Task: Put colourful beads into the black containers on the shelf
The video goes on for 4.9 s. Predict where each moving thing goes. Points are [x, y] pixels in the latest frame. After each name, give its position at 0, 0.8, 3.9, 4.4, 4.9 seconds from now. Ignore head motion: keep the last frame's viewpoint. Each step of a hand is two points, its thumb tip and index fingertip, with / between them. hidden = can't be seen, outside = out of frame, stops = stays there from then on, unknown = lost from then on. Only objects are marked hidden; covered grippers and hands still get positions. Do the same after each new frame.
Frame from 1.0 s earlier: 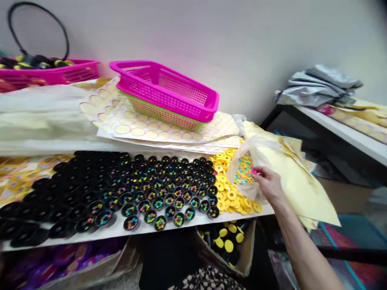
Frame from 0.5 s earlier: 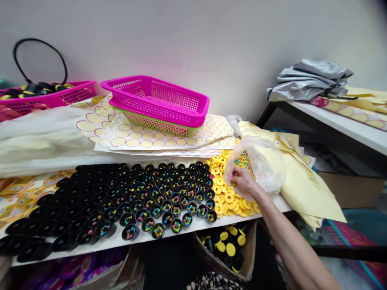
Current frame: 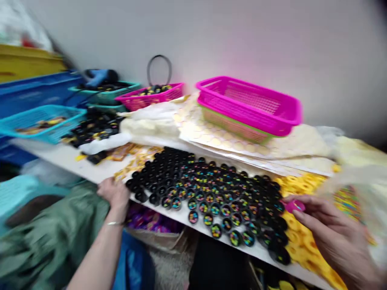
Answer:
small pink scoop: [294, 206] [192, 166] hidden [191, 168] [185, 160]
right hand: [292, 212]/[290, 199] [193, 170]/[190, 170] unknown

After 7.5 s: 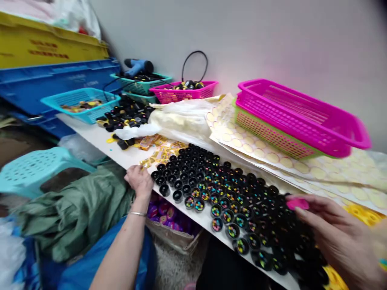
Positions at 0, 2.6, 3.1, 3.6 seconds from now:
small pink scoop: [297, 204] outside outside hidden
right hand: [280, 202]/[279, 192] outside [385, 251]/outside unknown

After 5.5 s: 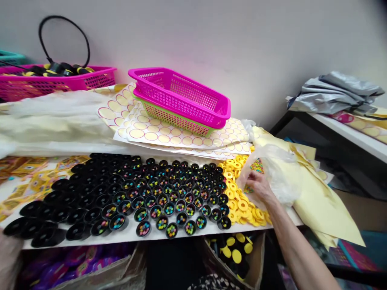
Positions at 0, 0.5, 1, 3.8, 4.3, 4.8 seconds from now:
small pink scoop: hidden [252, 178] [159, 183] hidden [235, 179] [158, 189]
right hand: [244, 179]/[243, 178] [249, 180]/[251, 176] [148, 191]/[149, 181] unknown

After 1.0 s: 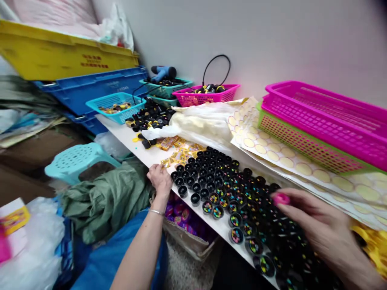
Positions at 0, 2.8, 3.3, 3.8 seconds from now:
small pink scoop: [281, 199] hidden outside [275, 203]

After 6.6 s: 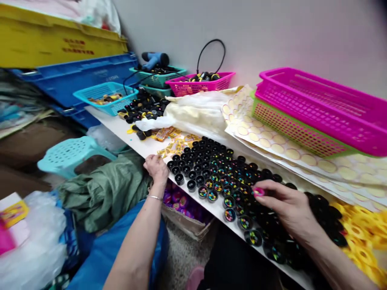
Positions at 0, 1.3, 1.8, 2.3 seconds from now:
small pink scoop: [259, 193] outside outside [316, 221]
right hand: [261, 198]/[259, 188] outside outside [315, 228]/[313, 212]

